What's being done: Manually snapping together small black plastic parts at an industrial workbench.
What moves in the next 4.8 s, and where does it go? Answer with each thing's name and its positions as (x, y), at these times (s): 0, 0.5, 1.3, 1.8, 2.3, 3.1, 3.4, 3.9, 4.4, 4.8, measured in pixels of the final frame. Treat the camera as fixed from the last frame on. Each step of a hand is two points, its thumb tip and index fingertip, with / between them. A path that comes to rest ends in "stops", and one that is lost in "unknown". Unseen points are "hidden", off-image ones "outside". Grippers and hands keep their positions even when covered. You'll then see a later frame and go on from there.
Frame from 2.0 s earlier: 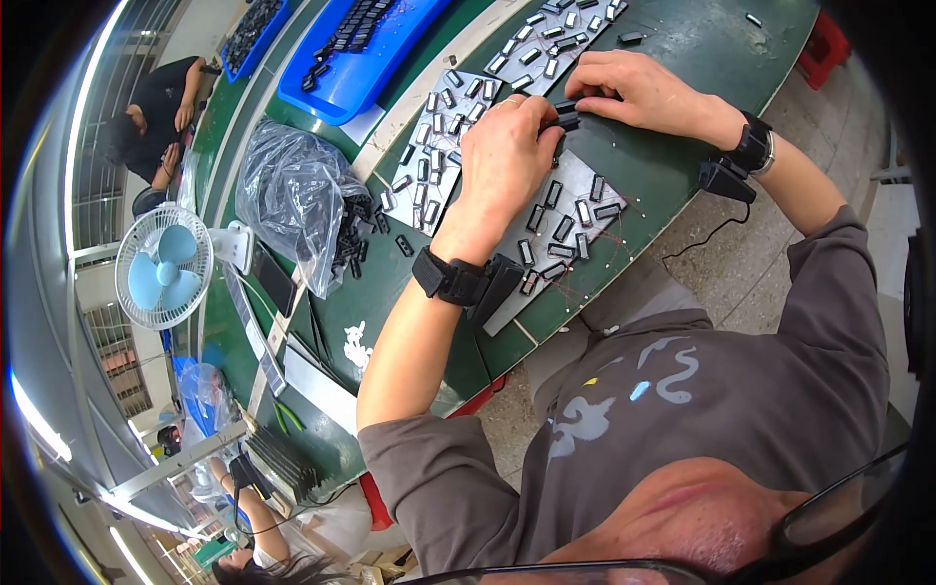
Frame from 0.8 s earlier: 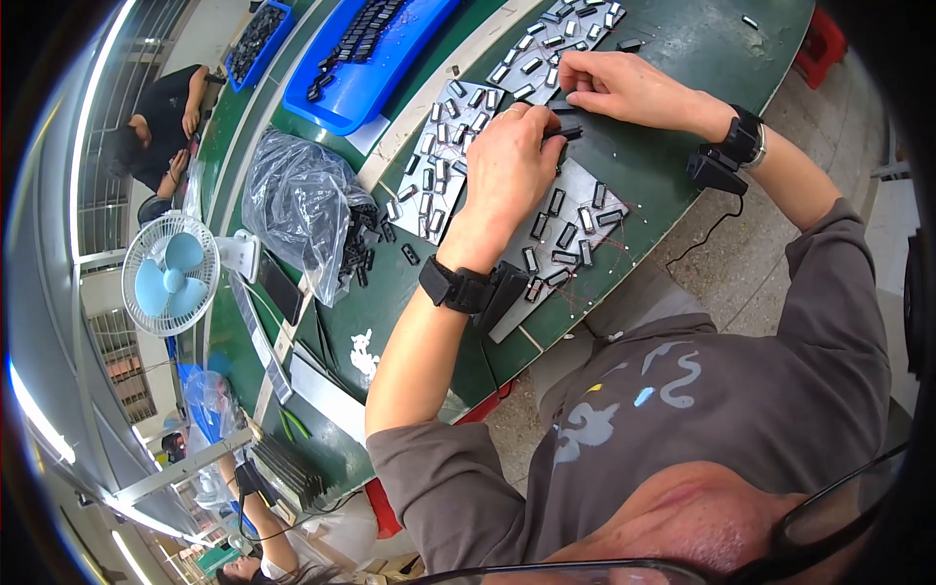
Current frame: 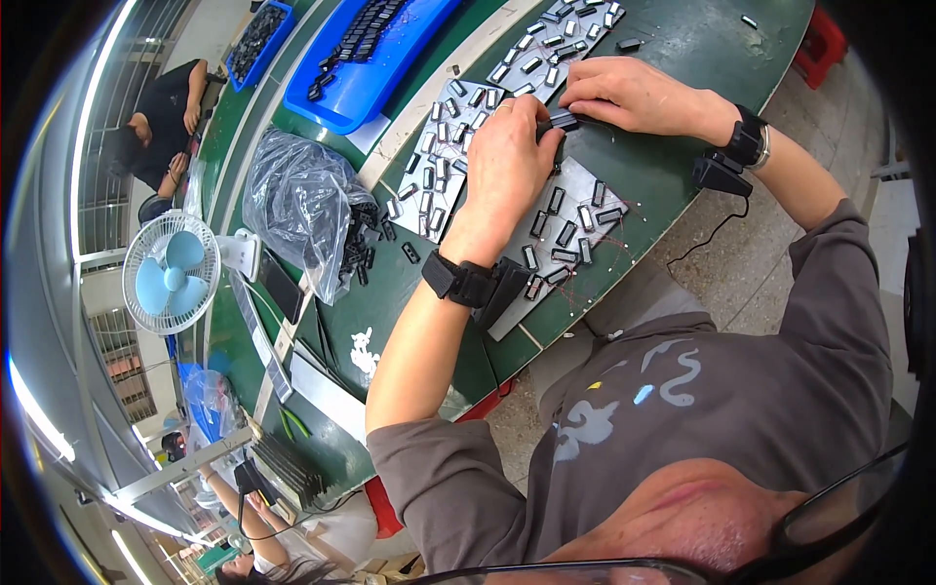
stack of assembled black plastic parts: (560, 121) (573, 117) (345, 53) hidden hidden hidden hidden hidden hidden hidden
small black-and-silver wired module: (529, 257) (529, 257) (529, 257) (529, 257) (529, 257) (514, 271) (460, 220) (468, 220) (481, 226) (484, 229)
left hand: (555, 135)/(542, 124) (477, 174)/(466, 164) (398, 285)/(390, 282) (392, 287)/(385, 287) (396, 270)/(391, 267) (501, 282)/(491, 280) (457, 244)/(442, 240) (461, 236)/(450, 218) (465, 237)/(479, 218) (470, 240)/(479, 225)
right hand: (581, 110)/(573, 100) (587, 129)/(569, 108) (357, 56)/(356, 46) (365, 55)/(371, 36) (527, 132)/(516, 95) (500, 208)/(482, 207) (473, 221)/(475, 229) (476, 228)/(496, 231) (492, 208)/(497, 201) (489, 217)/(509, 209)

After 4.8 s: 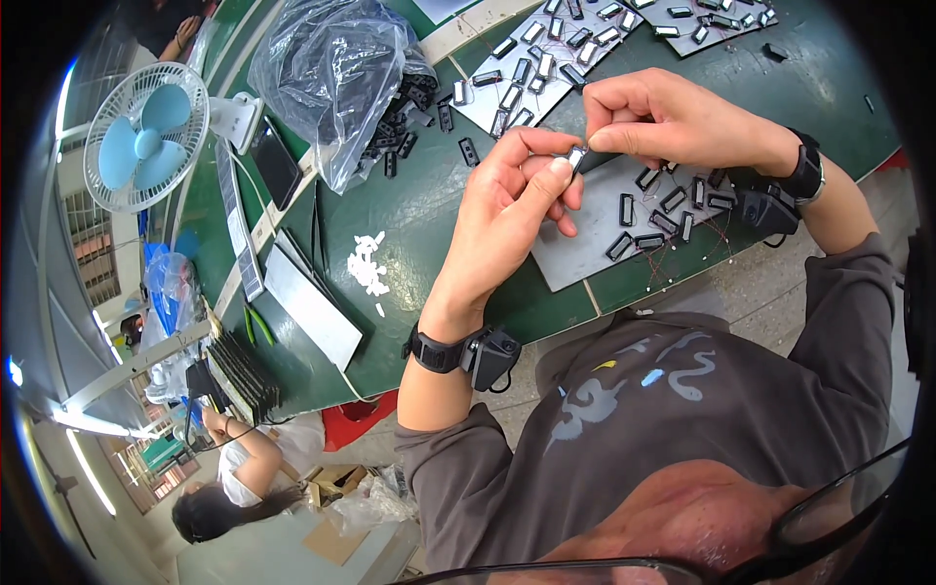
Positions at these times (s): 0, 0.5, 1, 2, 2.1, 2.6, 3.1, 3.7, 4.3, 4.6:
small black-and-silver wired module: (575, 156) (571, 157) (573, 158) (573, 153) (575, 155) (588, 164) (580, 98) (568, 86) (563, 85) (566, 97)
small black plastic cover: (468, 151) (468, 151) (468, 151) (468, 151) (468, 151) (468, 151) (470, 160) (502, 134) (530, 136) (542, 131)
left hand: (568, 164)/(576, 150) (559, 157)/(576, 150) (559, 157)/(576, 149) (559, 158)/(563, 148) (560, 160)/(564, 149) (567, 164)/(575, 157) (454, 149)/(439, 150) (494, 132)/(498, 132) (514, 141)/(515, 143) (532, 138)/(533, 138)
right hand: (601, 147)/(622, 148) (604, 151)/(625, 150) (604, 149)/(624, 147) (595, 157)/(595, 157) (596, 158)/(600, 161) (606, 165)/(619, 165) (604, 88)/(618, 95) (595, 75)/(606, 87) (594, 75)/(598, 89) (602, 81)/(591, 95)

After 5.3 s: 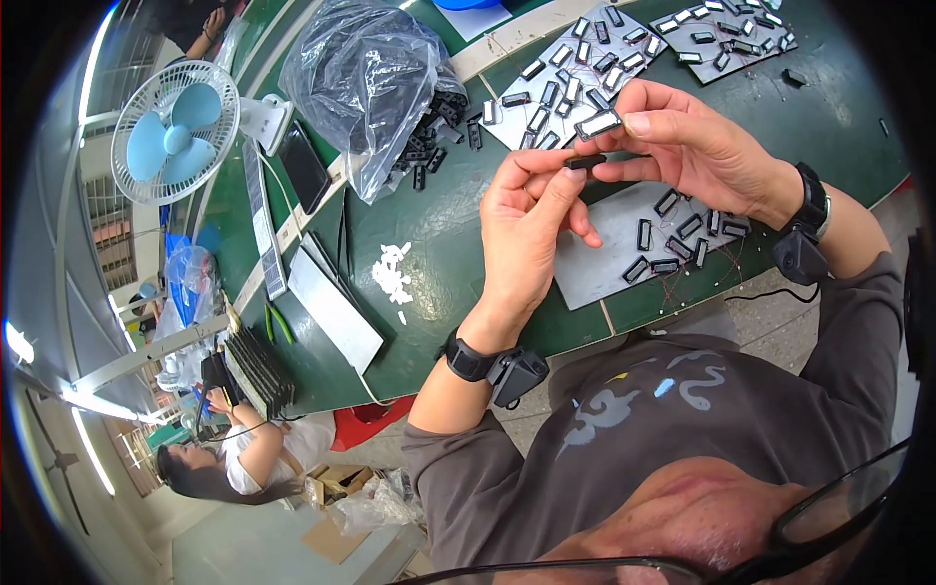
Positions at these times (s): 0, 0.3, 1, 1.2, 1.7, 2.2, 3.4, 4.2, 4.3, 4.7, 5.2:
small black-and-silver wired module: (598, 124) (593, 128) (593, 140) (591, 150) (592, 154) (592, 160) (616, 193) (661, 110) (660, 104) hidden hidden
small black plastic cover: (585, 161) (582, 158) (565, 152) (581, 154) (583, 157) (588, 160) (617, 190) (660, 109) (660, 103) hidden hidden
small black-and-silver wired module: (643, 234) (643, 234) (643, 234) (643, 234) (643, 234) (643, 234) (643, 234) (616, 205) (592, 192) (592, 176) (598, 177)
left hand: (571, 170)/(571, 160) (578, 171)/(577, 164) (564, 174)/(551, 142) (579, 174)/(567, 142) (580, 178)/(570, 145) (577, 182)/(572, 155) (615, 204)/(592, 199) (615, 216)/(587, 191) (603, 214)/(577, 197) (593, 188)/(574, 177) (587, 184)/(595, 167)
right hand: (635, 116)/(624, 122) (631, 122)/(623, 126) (617, 140)/(625, 146) (615, 155)/(624, 161) (616, 161)/(625, 165) (613, 165)/(621, 169) (634, 200)/(627, 176) (677, 126)/(706, 116) (677, 124)/(712, 118) (635, 138)/(631, 141) (627, 166)/(629, 157)

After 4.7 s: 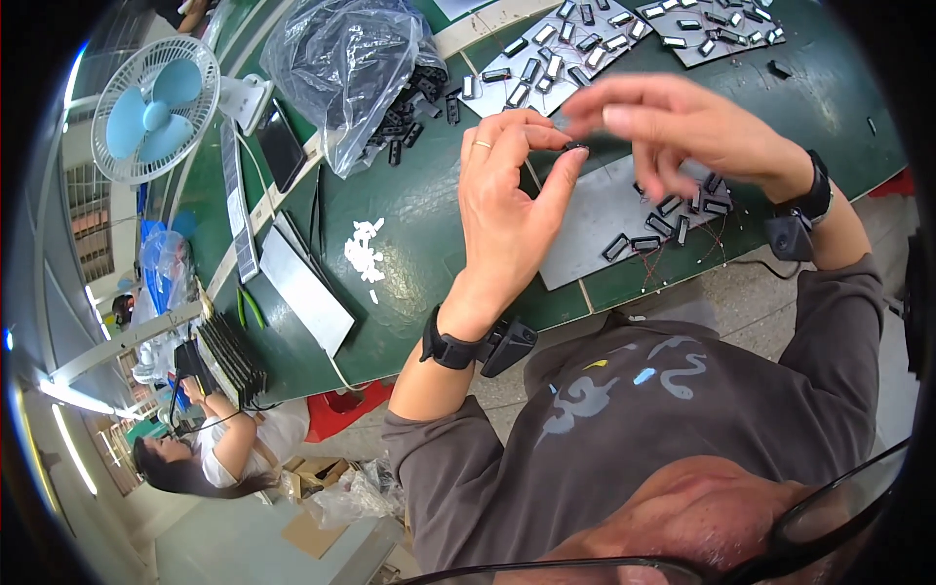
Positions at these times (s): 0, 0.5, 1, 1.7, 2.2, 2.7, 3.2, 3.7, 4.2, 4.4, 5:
small black-and-silver wired module: (573, 146) (580, 148) (578, 149) (594, 136) (587, 97) (586, 78) (576, 84) (588, 114) (584, 120) (581, 122) (588, 129)
small black plastic cover: hidden hidden hidden hidden (414, 127) (531, 104) (543, 104) (581, 117) (576, 122) (576, 123) (587, 129)
left hand: (574, 160)/(555, 147) (568, 156)/(577, 140) (565, 150)/(581, 138) (542, 139)/(549, 144) (416, 136)/(409, 129) (540, 119)/(522, 94) (555, 120)/(547, 92) (573, 137)/(565, 105) (575, 143)/(565, 118) (571, 143)/(564, 117) (586, 151)/(568, 126)
right hand: (619, 109)/(615, 114) (610, 138)/(612, 129) (610, 148)/(618, 148) (618, 127)/(631, 131) (617, 95)/(621, 101) (618, 79)/(611, 85) (609, 83)/(605, 92) (599, 117)/(611, 124) (596, 124)/(609, 131) (594, 124)/(607, 132) (610, 137)/(617, 128)

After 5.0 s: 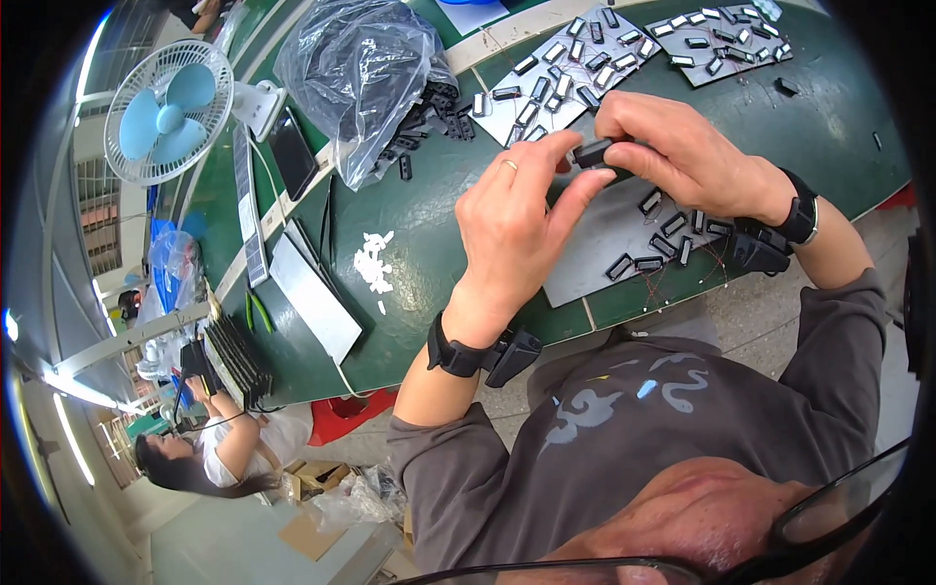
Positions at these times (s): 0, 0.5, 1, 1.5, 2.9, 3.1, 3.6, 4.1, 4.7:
small black-and-silver wired module: (592, 152) (602, 204) (662, 96) (642, 132) hidden hidden hidden hidden hidden
small black plastic cover: (592, 151) (602, 204) (662, 96) (642, 132) hidden hidden hidden hidden hidden
small black-and-silver wired module: (677, 148) (677, 148) (677, 148) hidden hidden (563, 147) (538, 136) (549, 137) (564, 148)
left hand: (590, 173)/(573, 148) (603, 216)/(582, 211) (570, 167)/(560, 164) (581, 169)/(577, 170) (581, 166)/(578, 152) (548, 155)/(546, 144) (514, 143)/(513, 134) (532, 146)/(530, 127) (551, 155)/(561, 158)
right hand: (614, 159)/(621, 150) (621, 212)/(617, 192) (684, 113)/(681, 95) (660, 140)/(675, 127) (627, 176)/(634, 153) (587, 172)/(592, 144) (568, 146)/(548, 142) (567, 152)/(551, 164) (592, 167)/(573, 152)

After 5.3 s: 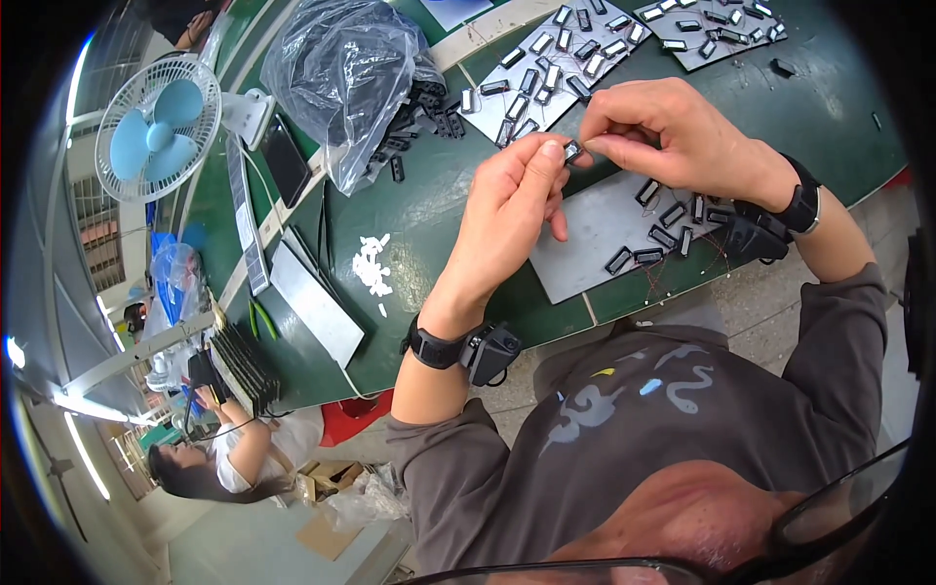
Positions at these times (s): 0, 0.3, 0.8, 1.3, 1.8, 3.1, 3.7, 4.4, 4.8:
small black-and-silver wired module: (570, 151) (570, 147) (572, 148) (570, 146) (572, 147) (574, 133) (585, 96) (582, 101) (577, 96)
left hand: (560, 142)/(587, 164) (553, 136)/(584, 162) (556, 138)/(585, 165) (557, 137)/(584, 163) (561, 141)/(585, 167) (525, 120)/(557, 152) (430, 127)/(426, 129) (463, 184)/(466, 171) (465, 172)/(465, 154)
right hand: (606, 149)/(603, 147) (602, 146)/(602, 145) (599, 149)/(601, 148) (606, 149)/(605, 145) (603, 145)/(605, 142) (598, 122)/(610, 130) (611, 97)/(626, 102) (611, 103)/(621, 106) (609, 97)/(609, 100)

